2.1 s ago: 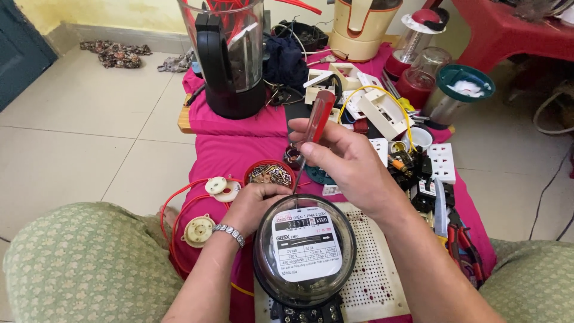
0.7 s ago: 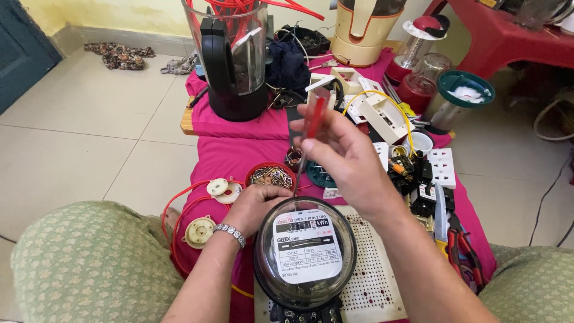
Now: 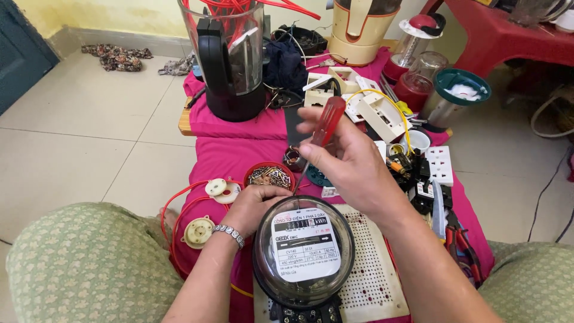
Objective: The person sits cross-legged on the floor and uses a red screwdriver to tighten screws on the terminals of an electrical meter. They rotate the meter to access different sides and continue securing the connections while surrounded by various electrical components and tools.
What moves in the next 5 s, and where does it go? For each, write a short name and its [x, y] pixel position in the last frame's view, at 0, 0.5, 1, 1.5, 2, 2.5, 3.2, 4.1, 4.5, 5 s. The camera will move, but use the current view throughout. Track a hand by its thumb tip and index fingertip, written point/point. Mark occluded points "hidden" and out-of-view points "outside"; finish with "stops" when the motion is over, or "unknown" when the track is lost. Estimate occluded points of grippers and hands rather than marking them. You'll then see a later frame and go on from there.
red-handled screwdriver: [320, 137] [311, 136] [310, 135] [304, 136] [306, 136] [307, 135] [299, 136] [318, 136] [313, 135] [309, 135]
right hand: [306, 153]/[303, 114] [306, 153]/[296, 120] [296, 152]/[299, 126] [293, 151]/[303, 133] [292, 148]/[306, 133] [300, 152]/[293, 138] [300, 151]/[295, 138] [306, 150]/[298, 126] [303, 150]/[298, 121] [297, 149]/[301, 127]

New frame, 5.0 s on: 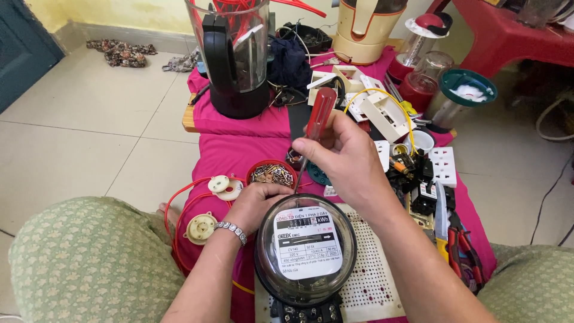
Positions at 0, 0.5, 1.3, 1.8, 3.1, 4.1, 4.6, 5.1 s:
red-handled screwdriver: [313, 133] [305, 130] [308, 135] [310, 137] [321, 135] [304, 133] [312, 133] [300, 129]
right hand: [301, 147]/[306, 125] [307, 142]/[293, 118] [295, 149]/[306, 143] [299, 150]/[295, 131] [305, 147]/[302, 127] [304, 147]/[296, 133] [303, 149]/[300, 133] [296, 144]/[298, 108]

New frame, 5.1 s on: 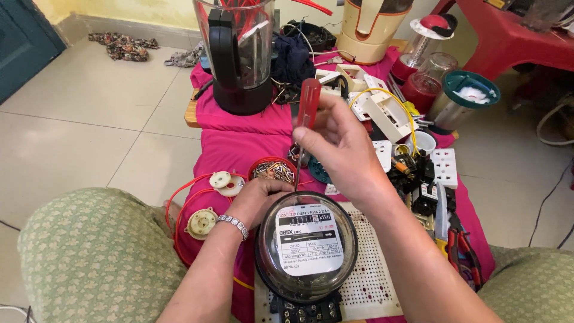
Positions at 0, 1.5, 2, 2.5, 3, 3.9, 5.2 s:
red-handled screwdriver: [305, 124] [304, 136] [296, 125] [302, 153] [303, 134] [395, 93] [405, 263]
electric meter mounted on a white perforated board: [308, 245] [308, 247] [307, 247] [306, 246] [306, 243] [306, 245] [314, 263]
left hand: [289, 197]/[293, 193] [293, 198]/[299, 194] [289, 197]/[293, 194] [291, 198]/[294, 192] [293, 197]/[296, 191] [287, 201]/[294, 191] [272, 216]/[286, 212]
right hand: [300, 138]/[304, 102] [292, 68]/[282, 82] [294, 75]/[277, 84] [315, 54]/[300, 92] [290, 98]/[283, 84] [374, 88]/[375, 68] [381, 261]/[377, 234]

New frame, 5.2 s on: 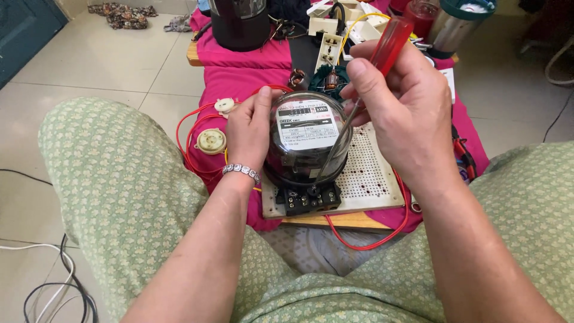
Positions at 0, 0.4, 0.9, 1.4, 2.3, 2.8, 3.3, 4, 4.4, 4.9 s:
red-handled screwdriver: [378, 72] [382, 69] [368, 76] [357, 83] [362, 28] [360, 25] [344, 84] [343, 29] [337, 80] [318, 96]
electric meter mounted on a white perforated board: [308, 141] [311, 142] [305, 143] [305, 133] [304, 133] [305, 132] [299, 133] stops
left hand: [266, 91]/[280, 97] [309, 106]/[310, 98] [348, 137]/[342, 120] [342, 140]/[338, 134] [335, 132]/[339, 126] [331, 130]/[339, 131] [334, 139]/[339, 145] [328, 143]/[332, 138] [332, 145]/[338, 140] [325, 145]/[334, 142]
right hand: [356, 69]/[354, 55] [359, 67]/[357, 58] [339, 80]/[352, 74] [352, 4]/outside outside/[330, 63] outside/[321, 74] [315, 26]/[306, 80] [305, 6]/[293, 42] [316, 5]/[317, 52] [283, 39]/[279, 45]

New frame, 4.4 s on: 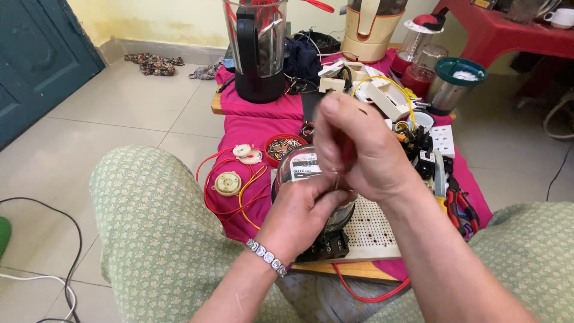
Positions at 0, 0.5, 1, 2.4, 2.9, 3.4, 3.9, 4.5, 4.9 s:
red-handled screwdriver: [346, 153] [331, 162] [354, 117] [383, 178] [378, 188] hidden hidden hidden [347, 141]
electric meter mounted on a white perforated board: [312, 187] [313, 186] [310, 187] [315, 190] [316, 193] [319, 191] [319, 186] [313, 181] [318, 170]
left hand: [341, 199]/[347, 195] [335, 199]/[343, 195] [336, 201]/[340, 196] [271, 196]/[268, 205] [280, 172]/[273, 202] [278, 172]/[278, 198] [276, 167]/[278, 190] [271, 165]/[282, 184] [282, 160]/[299, 173]
right hand: [331, 102]/[331, 131] [306, 120]/[301, 122] [325, 95]/[322, 128] [374, 186]/[388, 193] [365, 191]/[387, 196] [351, 150]/[359, 170] [342, 158]/[352, 165] [321, 152]/[341, 150] [309, 160]/[326, 129]

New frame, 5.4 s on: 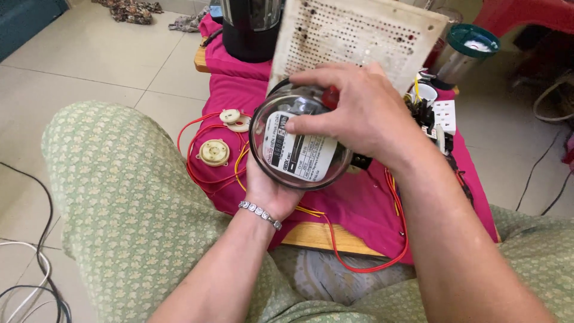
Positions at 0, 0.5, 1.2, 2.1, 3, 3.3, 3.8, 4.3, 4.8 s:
red-handled screwdriver: [330, 97] [354, 134] [360, 134] [334, 145] [403, 190] [370, 236] [399, 240] [400, 253] [395, 232]
electric meter mounted on a white perforated board: [307, 135] [324, 159] [328, 151] [312, 151] [319, 155] stops
left hand: [264, 131]/[291, 121] [282, 163]/[309, 152] [285, 158]/[305, 157] [255, 165]/[288, 167] [281, 145]/[288, 163] [283, 146]/[289, 164] [279, 159]/[293, 157] stops
right hand: [294, 131]/[297, 86] [321, 167]/[319, 121] [332, 170]/[323, 125] [319, 177]/[303, 142] [434, 192]/[427, 193] [372, 255]/[361, 229] [406, 255]/[390, 248] [408, 247]/[383, 241] [397, 244]/[394, 227]

